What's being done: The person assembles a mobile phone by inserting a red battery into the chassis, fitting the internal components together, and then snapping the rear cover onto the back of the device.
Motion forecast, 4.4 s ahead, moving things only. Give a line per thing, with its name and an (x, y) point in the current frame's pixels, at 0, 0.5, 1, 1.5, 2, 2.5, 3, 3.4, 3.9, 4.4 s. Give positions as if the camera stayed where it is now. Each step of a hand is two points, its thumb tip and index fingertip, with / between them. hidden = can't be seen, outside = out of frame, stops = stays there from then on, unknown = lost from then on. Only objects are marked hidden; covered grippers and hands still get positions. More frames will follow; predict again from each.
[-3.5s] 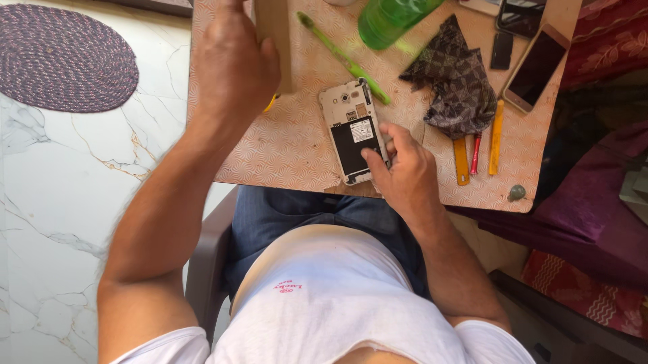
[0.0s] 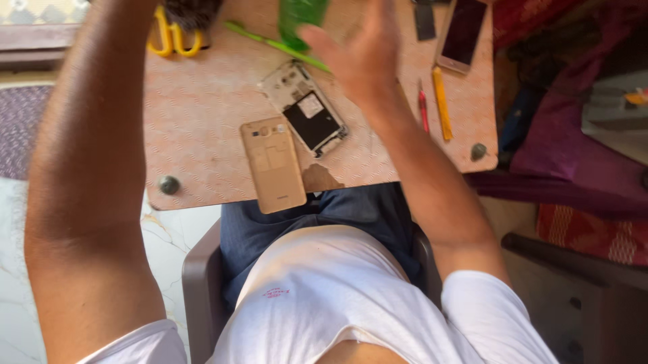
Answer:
open phone chassis: (303, 108) (303, 108) (303, 108) (303, 108) (303, 108) (314, 121) (319, 125) (315, 131) (272, 139) (272, 139)
gold phone rear cover: (272, 165) (272, 165) (268, 163) (250, 131) (251, 124) (248, 126) (240, 130) (238, 130) (210, 132) (210, 132)
green toothbrush: (278, 47) (278, 47) (278, 47) (305, 57) (344, 107) (348, 117) (348, 117) (361, 105) (339, 101) (339, 101)
green plastic bottle: (302, 22) (348, 39) (390, 55) (390, 55) (390, 55) (390, 55) (390, 55) (390, 55) (390, 55) hidden
small red screwdriver: (423, 109) (423, 109) (423, 109) (423, 109) (423, 109) (419, 119) (406, 118) (374, 127) (332, 140) (327, 128)

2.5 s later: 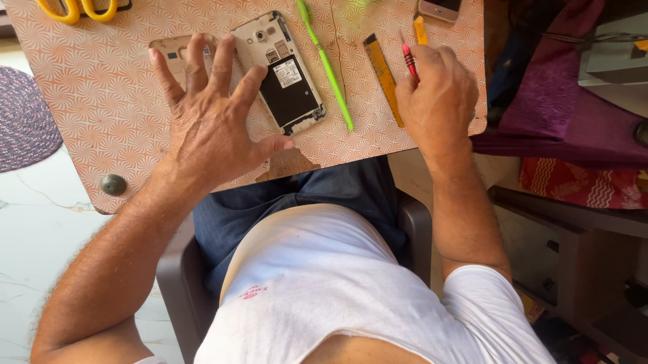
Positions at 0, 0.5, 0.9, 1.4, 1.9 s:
open phone chassis: (278, 74) (283, 79) (275, 87) (205, 104) (205, 104)
gold phone rear cover: (192, 86) (184, 93) (179, 93) (138, 99) (138, 99)
green toothbrush: (326, 63) (326, 63) (337, 48) (302, 44) (302, 44)
small red screwdriver: (409, 61) (393, 62) (352, 78) (285, 103) (280, 88)
left hand: (292, 146)/(263, 69) (289, 140)/(267, 70) (288, 142)/(268, 72) (228, 145)/(177, 84) (222, 129)/(179, 73)
right hand: (410, 73)/(414, 49) (371, 76)/(395, 53) (347, 80)/(355, 70) (298, 102)/(307, 73) (300, 89)/(298, 75)

